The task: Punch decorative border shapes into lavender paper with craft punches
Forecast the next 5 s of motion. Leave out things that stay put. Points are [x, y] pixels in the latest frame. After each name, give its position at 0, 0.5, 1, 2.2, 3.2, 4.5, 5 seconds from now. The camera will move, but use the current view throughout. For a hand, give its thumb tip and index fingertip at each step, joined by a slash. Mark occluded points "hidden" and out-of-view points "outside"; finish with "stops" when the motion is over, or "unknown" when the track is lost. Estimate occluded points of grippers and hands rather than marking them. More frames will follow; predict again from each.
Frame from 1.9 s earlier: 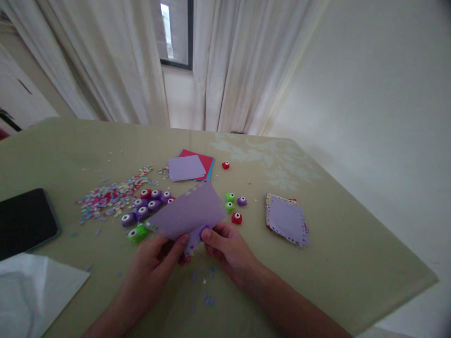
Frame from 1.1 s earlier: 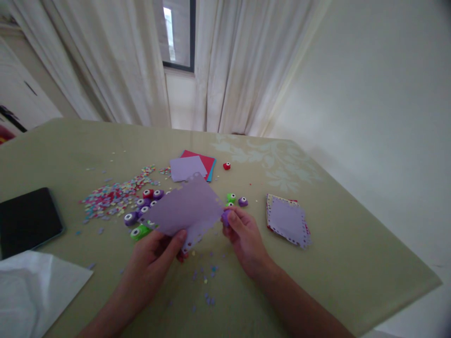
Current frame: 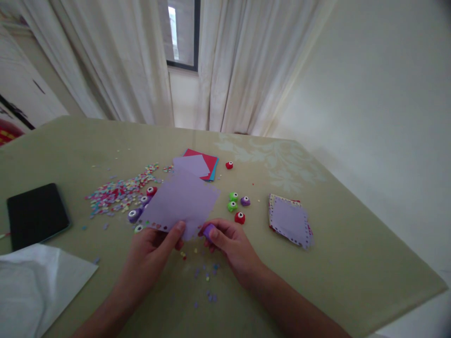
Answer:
lavender paper sheet with punched border: [181, 204] [185, 208] [187, 208] [196, 214] [194, 212] [179, 210] [184, 216]
left hand: [185, 223]/[179, 245] [188, 228]/[184, 245] [189, 230]/[185, 247] [193, 233]/[186, 253] [192, 233]/[185, 253] [185, 222]/[183, 220] [189, 227]/[185, 235]
right hand: [208, 227]/[201, 233] [210, 224]/[205, 228] [211, 226]/[206, 232] stops

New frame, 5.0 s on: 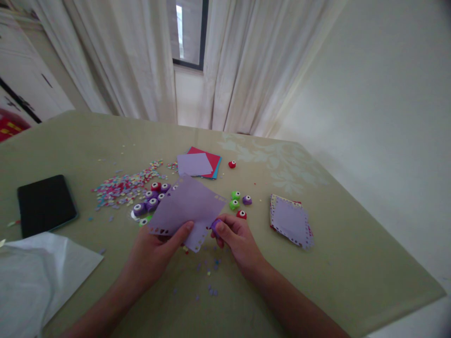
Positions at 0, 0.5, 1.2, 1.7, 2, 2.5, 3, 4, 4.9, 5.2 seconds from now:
lavender paper sheet with punched border: [187, 211] [188, 212] [190, 211] [195, 217] [195, 217] [195, 218] [191, 216] [172, 205] [186, 212] [187, 211]
purple craft punch: [216, 226] [215, 228] [216, 230] [215, 231] [214, 232] [214, 230] [228, 217] [219, 226] [215, 226] [214, 228]
left hand: [192, 222]/[188, 230] [194, 224]/[190, 231] [193, 225]/[190, 232] [196, 228]/[194, 235] [197, 229]/[195, 235] [198, 228]/[195, 236] [197, 227]/[193, 235] [182, 216]/[179, 213] [193, 222]/[191, 228] [193, 221]/[192, 225]
right hand: [215, 221]/[211, 230] [213, 224]/[211, 234] [209, 231]/[208, 235] [212, 227]/[214, 238] [210, 228]/[213, 240] [211, 226]/[212, 236] [228, 210]/[223, 218] [217, 222]/[207, 224] [215, 222]/[211, 231] [213, 226]/[210, 235]

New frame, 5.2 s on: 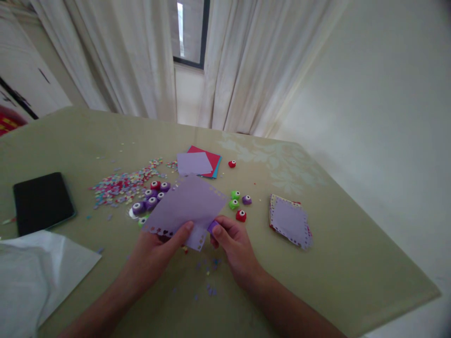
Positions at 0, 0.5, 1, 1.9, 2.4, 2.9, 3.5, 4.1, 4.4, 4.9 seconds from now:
lavender paper sheet with punched border: [187, 210] [187, 209] [187, 213] [185, 212] [186, 212] [184, 219] [178, 209] [183, 213] [179, 211] [184, 212]
purple craft punch: [214, 227] [214, 228] [215, 225] [217, 224] [213, 232] [214, 229] [212, 229] [206, 234] stops
left hand: [193, 221]/[192, 224] [192, 221]/[191, 224] [193, 225]/[192, 228] [194, 225]/[192, 225] [192, 223]/[191, 228] [194, 228]/[195, 229] [194, 225]/[192, 230] [195, 227]/[194, 230] [196, 228]/[195, 228] [198, 231]/[198, 229]
right hand: [213, 225]/[210, 234] [211, 226]/[209, 236] [214, 222]/[213, 234] [217, 219]/[211, 226] [210, 229]/[203, 238] [211, 227]/[208, 231] [209, 228]/[203, 232] [196, 246]/[203, 231] stops

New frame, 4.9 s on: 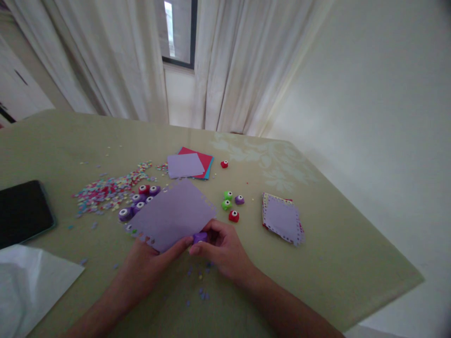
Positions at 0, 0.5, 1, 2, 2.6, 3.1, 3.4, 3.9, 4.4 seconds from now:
lavender paper sheet with punched border: [174, 216] [172, 216] [174, 217] [182, 219] [183, 219] [180, 217] [172, 212] [190, 222] [222, 295]
purple craft punch: [200, 238] [198, 238] [200, 233] [197, 237] [194, 239] [193, 243] [230, 207] [247, 207] [247, 208]
left hand: [189, 235]/[190, 232] [180, 224]/[182, 225] [184, 226]/[188, 227] [188, 229]/[192, 229] [190, 229]/[189, 240] [186, 228]/[189, 232] [180, 223]/[182, 222] [190, 233]/[192, 241] [206, 276]/[213, 279]
right hand: [184, 251]/[197, 241] [192, 238]/[194, 237] [195, 232]/[200, 234] [192, 238]/[195, 244] [189, 240]/[197, 252] [186, 247]/[193, 253] [224, 205]/[224, 205] [242, 206]/[245, 210] [181, 227]/[178, 212]

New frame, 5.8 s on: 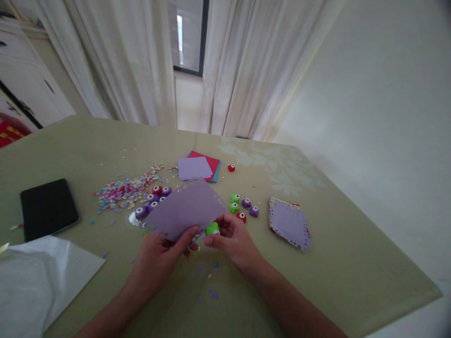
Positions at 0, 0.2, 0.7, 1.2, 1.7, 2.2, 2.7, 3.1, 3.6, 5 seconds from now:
lavender paper sheet with punched border: [186, 211] [187, 210] [183, 209] [189, 212] [190, 214] [192, 214] [192, 215] [188, 212] [200, 228] [192, 198]
green craft punch: [212, 229] [211, 226] [210, 227] [211, 228] [211, 230] [212, 231] [213, 233] [226, 218] [238, 214] [216, 224]
left hand: [197, 229]/[195, 240] [197, 229]/[195, 241] [198, 230]/[194, 249] [201, 232]/[198, 241] [202, 232]/[198, 241] [202, 230]/[199, 240] [202, 230]/[200, 237] [200, 228]/[192, 242] [202, 243]/[196, 245] [190, 220]/[186, 232]
right hand: [200, 243]/[209, 226] [201, 237]/[209, 226] [206, 230]/[211, 222] [206, 228]/[207, 231] [205, 229]/[207, 237] [204, 229]/[206, 237] [202, 231]/[204, 237] [228, 209]/[223, 220] [236, 213]/[226, 214] [213, 223]/[208, 229]

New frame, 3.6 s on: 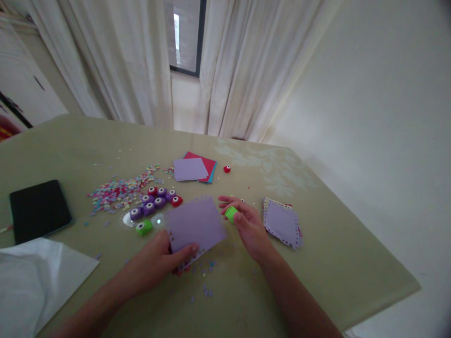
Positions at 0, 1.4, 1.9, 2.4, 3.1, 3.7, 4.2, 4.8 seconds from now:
lavender paper sheet with punched border: [195, 228] [187, 199] [193, 203] [195, 205] [195, 210] [194, 210] [196, 214] [199, 205]
green craft punch: [231, 214] [210, 225] [206, 233] [204, 235] [208, 227] [209, 227] [225, 219] [223, 216]
left hand: [197, 243]/[191, 245] [185, 220]/[181, 232] [188, 224]/[184, 237] [190, 225]/[185, 237] [194, 232]/[188, 244] [195, 232]/[188, 245] [193, 236]/[191, 243] [198, 233]/[194, 228]
right hand: [230, 213]/[220, 215] [207, 223]/[203, 229] [200, 235]/[193, 228] [197, 240]/[194, 237] [205, 225]/[205, 234] [204, 225]/[207, 234] [225, 220]/[217, 218] [222, 214]/[215, 210]

